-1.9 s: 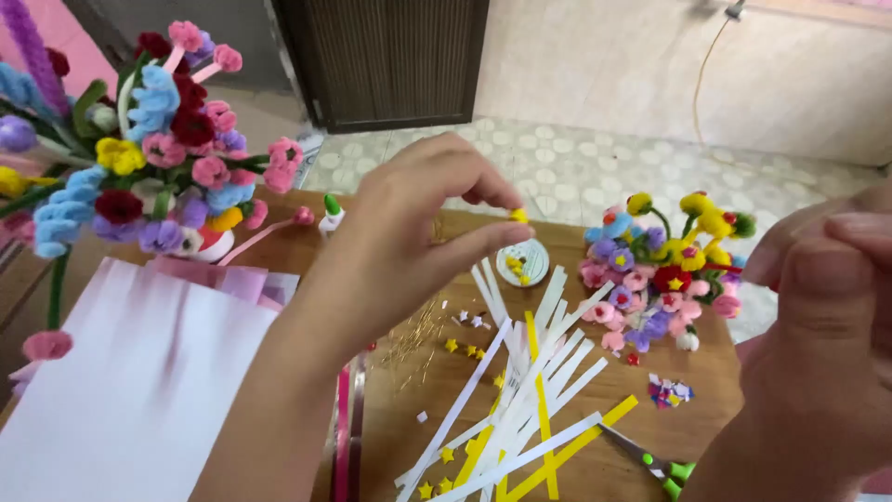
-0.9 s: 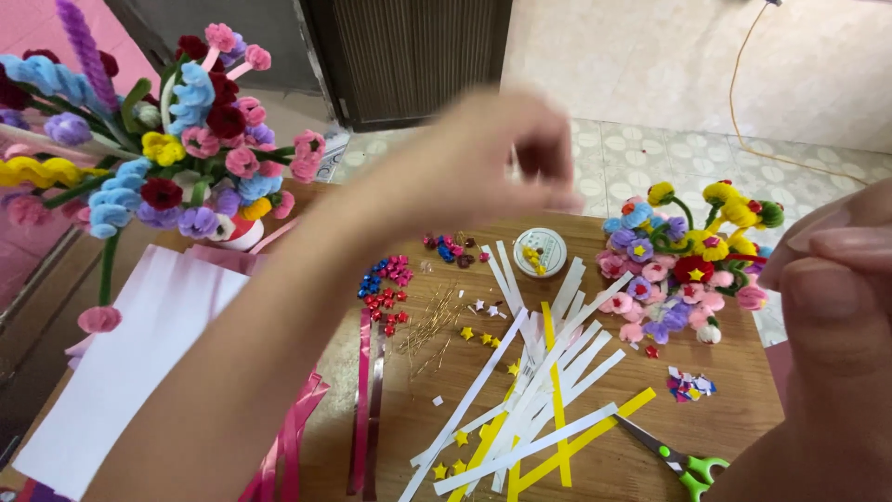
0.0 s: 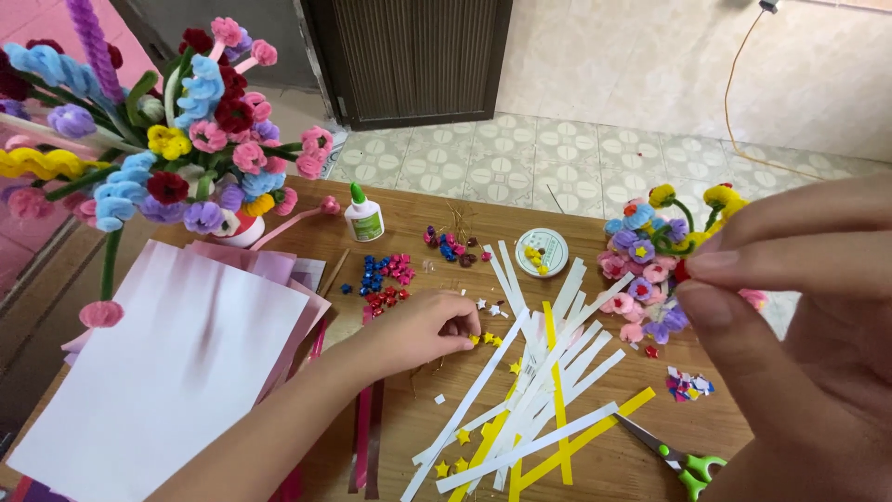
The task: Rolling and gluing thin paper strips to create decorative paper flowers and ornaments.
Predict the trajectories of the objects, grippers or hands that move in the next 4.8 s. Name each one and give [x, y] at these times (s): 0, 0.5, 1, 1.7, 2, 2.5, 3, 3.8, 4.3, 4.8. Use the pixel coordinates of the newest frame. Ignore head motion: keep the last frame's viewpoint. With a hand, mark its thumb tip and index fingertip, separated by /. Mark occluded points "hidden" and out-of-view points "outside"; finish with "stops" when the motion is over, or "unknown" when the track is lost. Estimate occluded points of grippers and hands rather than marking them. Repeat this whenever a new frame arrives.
yellow paper star: [474, 339] [471, 345] [454, 342] [447, 340] stops
yellow paper star: [488, 337] [488, 337] [488, 337] [468, 331] [479, 326] [463, 331] [461, 329] [461, 337] [460, 340] [457, 349]
left hand: [470, 345]/[472, 343] [471, 354]/[459, 348] [439, 348]/[437, 349] [455, 338]/[462, 323] [445, 334]/[455, 323] [455, 342]/[459, 322] [448, 332]/[461, 316] [454, 336]/[454, 334] [446, 340]/[450, 342] [442, 343]/[446, 352]
right hand: [666, 276]/[681, 257] [493, 320]/[487, 310] [464, 339]/[461, 328] [465, 339]/[469, 332] [478, 336]/[473, 321] [467, 339]/[476, 331] [471, 334]/[472, 329] [472, 338]/[474, 337] [470, 338]/[470, 340] [467, 343]/[469, 353]

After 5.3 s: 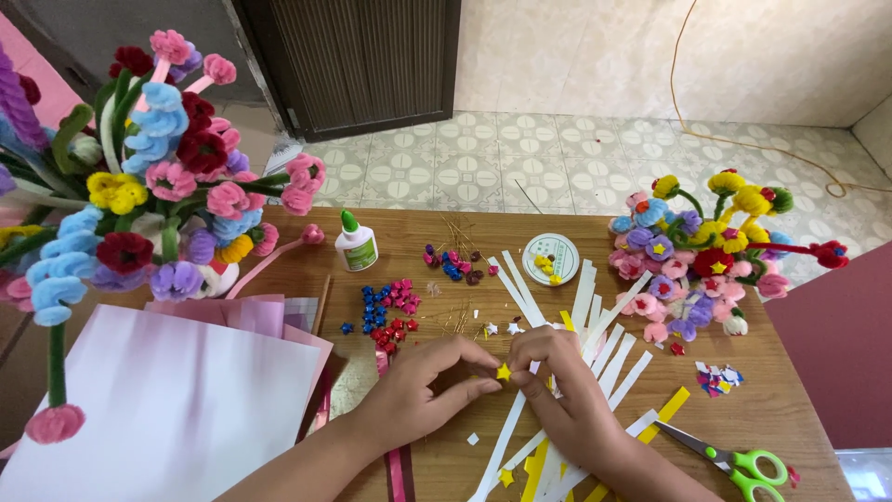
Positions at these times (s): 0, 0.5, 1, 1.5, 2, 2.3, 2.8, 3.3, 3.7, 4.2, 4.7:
yellow paper star: [503, 371] [496, 367] [499, 373] [499, 374] [498, 379] [503, 369] [497, 368] [508, 353] stops
left hand: [495, 387]/[498, 369] [486, 369]/[497, 361] [488, 372]/[497, 371] [482, 373]/[489, 377] [470, 377]/[478, 384] [490, 372]/[489, 371] [482, 374]/[481, 376] [489, 390]/[475, 368] [486, 382]/[475, 370] [483, 367]/[484, 358] [480, 365]/[477, 363]
right hand: [516, 369]/[515, 375] [511, 374]/[509, 374] [504, 381]/[510, 375] [507, 376]/[507, 370] [514, 373]/[511, 381] [518, 367]/[516, 372] [503, 378]/[511, 376] [516, 359]/[520, 357] [514, 366]/[516, 349] [513, 365]/[514, 354] [522, 369]/[538, 364]

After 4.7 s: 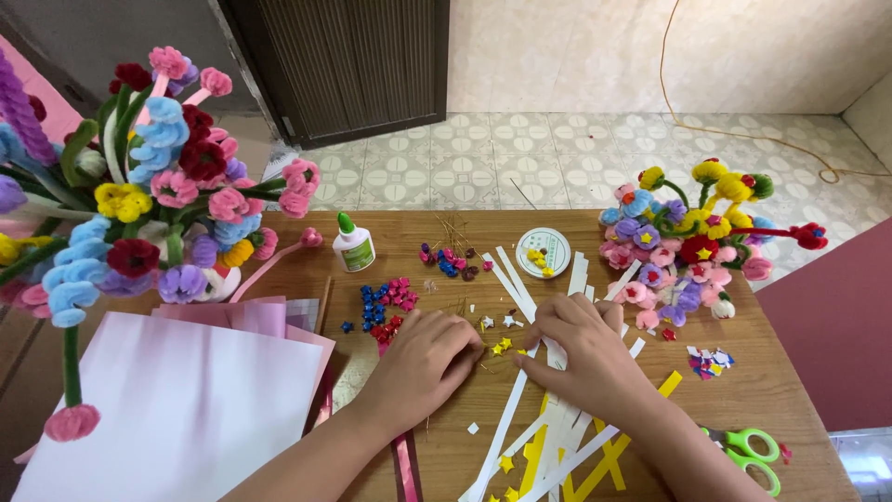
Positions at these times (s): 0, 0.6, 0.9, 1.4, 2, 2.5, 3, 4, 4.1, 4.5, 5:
left hand: [475, 358]/[472, 356] [474, 357]/[472, 355] [471, 356]/[473, 356] [476, 358]/[474, 355] [493, 373]/[500, 350] [495, 376]/[500, 352] [493, 375]/[491, 367] [491, 373]/[491, 363] [490, 371]/[490, 359] [502, 381]/[494, 361] [488, 363]/[485, 351]
right hand: [516, 360]/[531, 355] [519, 344]/[511, 328] [529, 391]/[548, 378] [523, 349]/[524, 342] [517, 353]/[511, 329] [519, 356]/[505, 336] [514, 353]/[511, 342] [510, 356]/[515, 358] [514, 351]/[514, 352] [503, 363]/[502, 372] [528, 335]/[516, 324]

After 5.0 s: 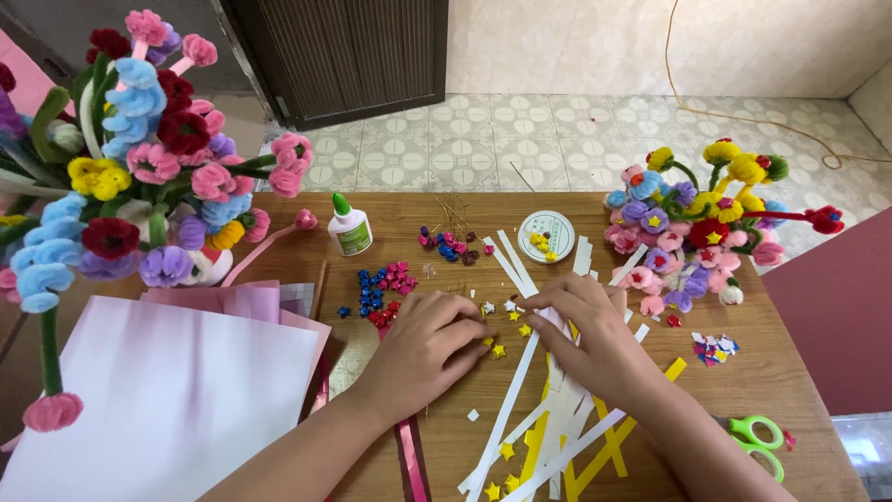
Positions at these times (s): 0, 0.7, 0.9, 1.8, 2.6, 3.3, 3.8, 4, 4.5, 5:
yellow paper star: [488, 342] [486, 335] [484, 333] [465, 329] [431, 284] [415, 274] [416, 277] [424, 283] [454, 311] [456, 314]
left hand: [489, 350]/[486, 338] [488, 345]/[483, 337] [478, 329]/[479, 325] [480, 341]/[455, 336] [436, 289]/[445, 280] [429, 277]/[426, 277] [430, 279]/[429, 279] [438, 285]/[437, 286] [470, 322]/[467, 311] [471, 325]/[471, 310]
right hand: [530, 322]/[518, 310] [516, 337]/[512, 324] [528, 322]/[520, 311] [496, 355]/[492, 343] [500, 340]/[501, 346] [510, 330]/[510, 340] [493, 347]/[495, 319] [492, 354]/[483, 322] [502, 336]/[491, 327] [548, 311]/[532, 297]

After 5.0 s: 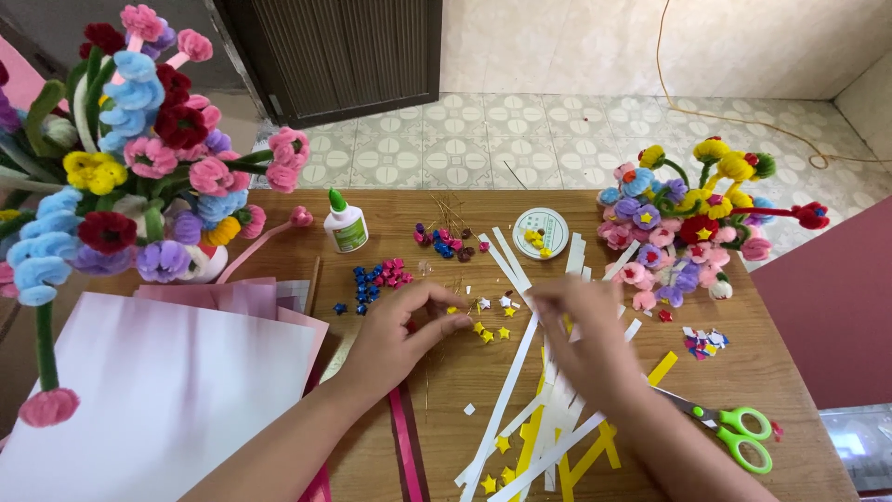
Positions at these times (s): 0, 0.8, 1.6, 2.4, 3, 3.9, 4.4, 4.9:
yellow paper star: [452, 310] hidden [488, 331] [488, 331] [488, 331] hidden hidden hidden
yellow paper strip: [563, 471] [563, 471] [563, 471] [563, 471] [563, 471] [604, 418] [646, 426] [651, 439]
long white paper strip: [506, 393] [506, 393] [525, 369] hidden hidden hidden hidden hidden
white paper strip: [570, 441] [570, 441] [570, 441] [570, 441] [570, 441] [570, 441] [585, 477] [600, 476]
left hand: [467, 320]/[467, 305] [495, 363]/[513, 359] [559, 464]/[563, 405] [574, 419]/[540, 390] [548, 446]/[544, 392] [532, 444]/[525, 373] [551, 445]/[541, 365] [533, 429]/[510, 388]
right hand: [542, 306]/[527, 292] [643, 361]/[630, 350] [594, 446]/[567, 406] [629, 366]/[658, 382] [616, 322]/[619, 331] [628, 438]/[584, 405] [661, 448]/[628, 412] [638, 349]/[615, 324]

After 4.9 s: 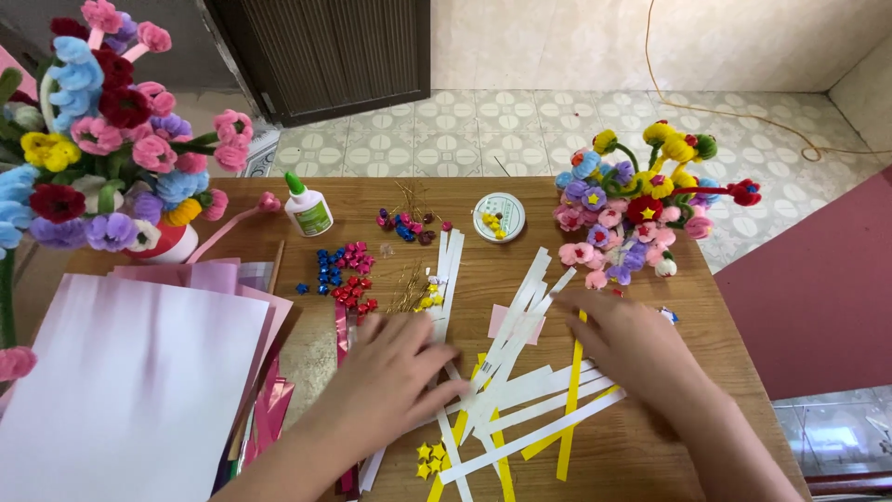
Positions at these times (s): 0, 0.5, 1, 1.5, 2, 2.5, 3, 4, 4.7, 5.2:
bunch of white and yellow paper strips: [513, 332] [511, 330] [503, 329] [495, 283] [514, 287] [488, 288] [511, 315] [601, 301] [560, 316] [548, 294]
small pink paper square: [516, 325] [516, 325] [516, 321] [494, 290] [506, 304] [487, 279] [456, 267] [512, 329] stops
left hand: [468, 393]/[454, 358] [490, 327]/[486, 301] [500, 314]/[491, 310] [479, 284]/[480, 308] [483, 294]/[489, 316] [478, 282]/[485, 306] [440, 263]/[458, 280] [526, 320]/[541, 304] [570, 376]/[579, 406] [544, 344]/[567, 376]
right hand: [577, 321]/[560, 300] [554, 299]/[528, 287] [564, 300]/[541, 293] [570, 243]/[546, 251] [530, 245]/[526, 260] [520, 295]/[509, 280] [557, 344]/[540, 342] [681, 304]/[666, 318] [612, 295]/[608, 307] [584, 262]/[572, 270]

